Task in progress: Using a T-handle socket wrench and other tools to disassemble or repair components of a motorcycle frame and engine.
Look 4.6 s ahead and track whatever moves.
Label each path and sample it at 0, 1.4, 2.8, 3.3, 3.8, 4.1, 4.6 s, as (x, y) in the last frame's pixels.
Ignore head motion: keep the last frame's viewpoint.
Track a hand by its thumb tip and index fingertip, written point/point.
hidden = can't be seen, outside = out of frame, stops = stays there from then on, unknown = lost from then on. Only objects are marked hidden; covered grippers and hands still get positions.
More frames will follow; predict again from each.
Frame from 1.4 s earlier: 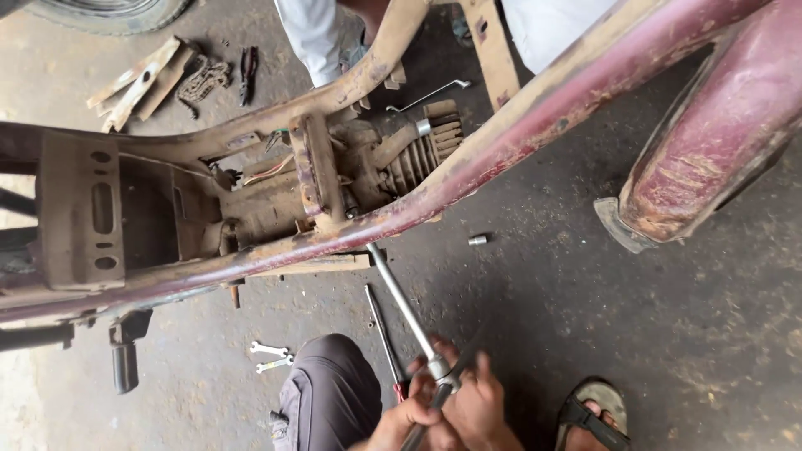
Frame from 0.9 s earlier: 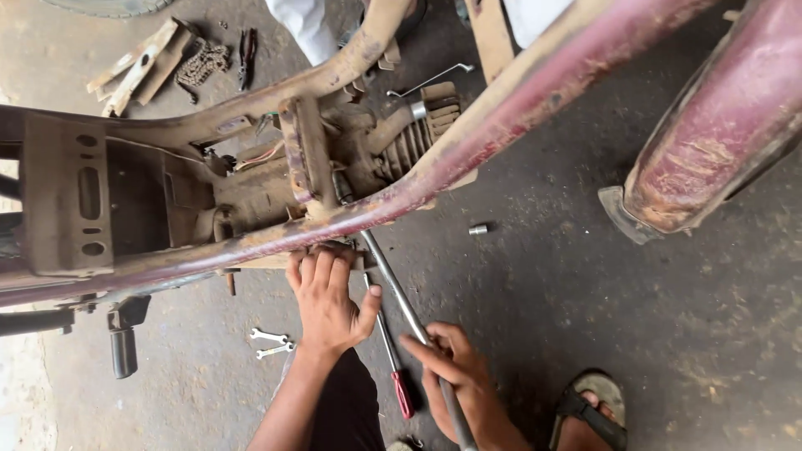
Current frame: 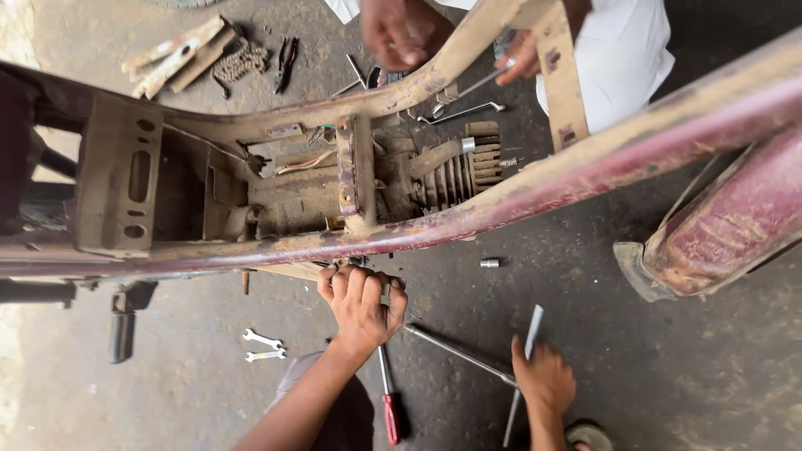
steel T-handle socket wrench: (491, 370) (504, 342) (504, 342) (504, 342) (491, 367) (493, 376) (515, 346)
left hand: (395, 279)/(384, 280) (404, 291)/(388, 275) (409, 285)/(396, 277) (407, 279)/(393, 280) (411, 288)/(398, 289) (415, 287)/(402, 285) (444, 302)/(415, 285)
right hand: (514, 336)/(524, 350) (365, 228)/(385, 202) (372, 212)/(393, 203) (500, 321)/(514, 316) (516, 358)/(534, 368) (507, 386)/(496, 382) (506, 397)/(493, 373)

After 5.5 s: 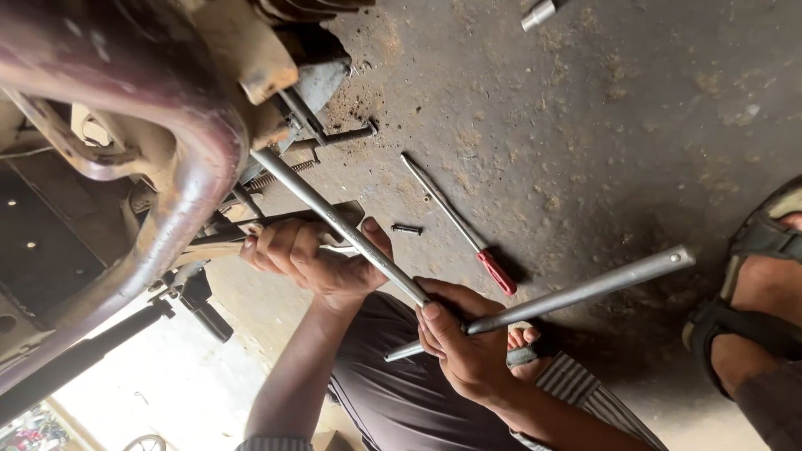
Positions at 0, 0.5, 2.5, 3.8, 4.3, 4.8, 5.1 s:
steel T-handle socket wrench: (407, 286) (370, 301) (326, 339) outside outside outside outside
left hand: (372, 218)/(328, 224) (358, 221)/(312, 217) (212, 408)/(258, 432) (554, 437)/(494, 434) (418, 450)/outside outside outside
right hand: (430, 310)/(414, 285) (407, 309)/(380, 281) (373, 356)/(339, 328) (267, 450)/(268, 443) outside (405, 317)/(385, 286) (423, 345)/(427, 323)

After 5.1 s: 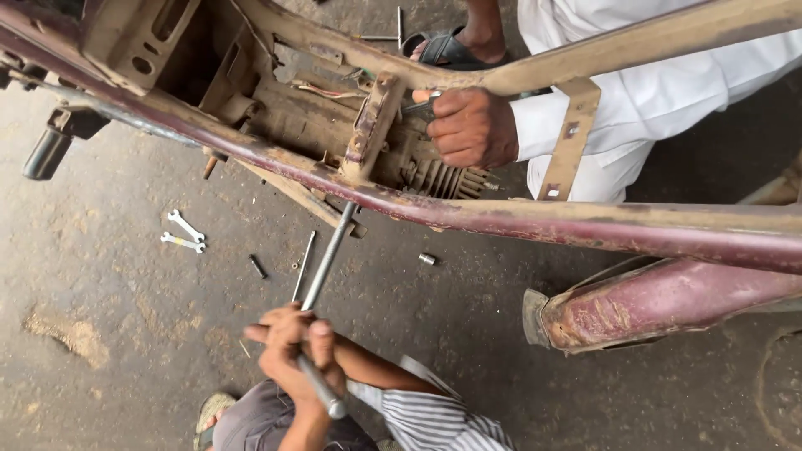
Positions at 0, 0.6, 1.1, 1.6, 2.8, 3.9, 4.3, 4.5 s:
steel T-handle socket wrench: (309, 301) (296, 317) (300, 297) (315, 322) (294, 302) (288, 309) stops
left hand: (330, 319)/(317, 334) (210, 281)/(212, 286) (339, 365)/(367, 359) (422, 427)/(362, 385) (186, 310)/(204, 320) (386, 410)/(319, 383) (244, 341)/(254, 358) (175, 320)/(206, 346)
right hand: (277, 330)/(287, 323) (325, 385)/(361, 391) (138, 299)/(166, 311) (265, 331)/(258, 324) (279, 333)/(289, 340) (217, 308)/(205, 301) (223, 283)/(226, 285) (294, 310)/(298, 288)

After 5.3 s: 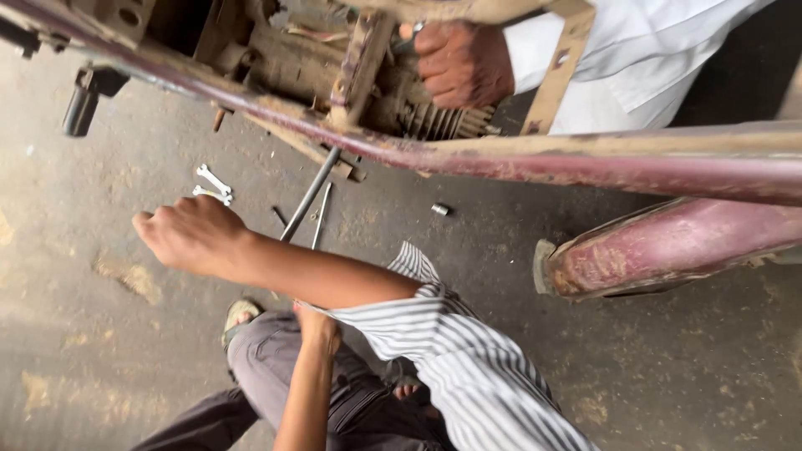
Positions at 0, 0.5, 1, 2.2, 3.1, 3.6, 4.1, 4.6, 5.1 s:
steel T-handle socket wrench: (278, 251) (300, 243) (282, 249) (260, 301) (267, 274) (290, 279) (260, 271) (289, 283) (295, 285)
left hand: (319, 272)/(312, 259) (353, 285)/(318, 251) (178, 199)/(202, 198) (361, 355)/(317, 349) (339, 314)/(242, 335) (345, 334)/(323, 296) (201, 275)/(209, 270) (247, 279)/(265, 256) (195, 311)/(264, 308)
right hand: (148, 224)/(156, 224) (258, 248)/(257, 243) (334, 306)/(316, 300) (276, 248)/(266, 242) (143, 269)/(174, 265) (267, 232)/(272, 223) (285, 332)/(291, 286) (140, 288)/(167, 289) (358, 358)/(371, 371)

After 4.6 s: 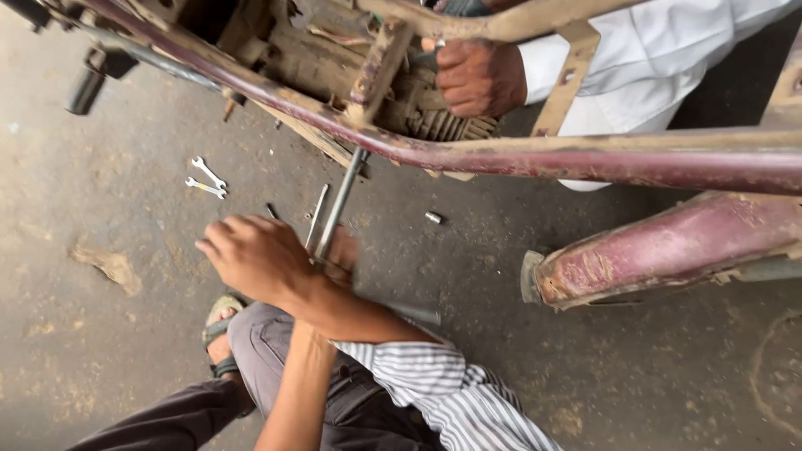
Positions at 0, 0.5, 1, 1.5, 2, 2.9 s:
steel T-handle socket wrench: (320, 258) (331, 256) (312, 256) (321, 254) (321, 256) (305, 265)
left hand: (277, 253)/(295, 233) (237, 271)/(299, 276) (269, 274)/(290, 268) (306, 273)/(318, 256) (310, 263)/(320, 258) (311, 275)/(305, 252)
right hand: (192, 243)/(214, 248) (385, 329)/(396, 344) (326, 323)/(360, 253) (226, 287)/(240, 238) (389, 257)/(377, 243) (371, 340)/(372, 321)

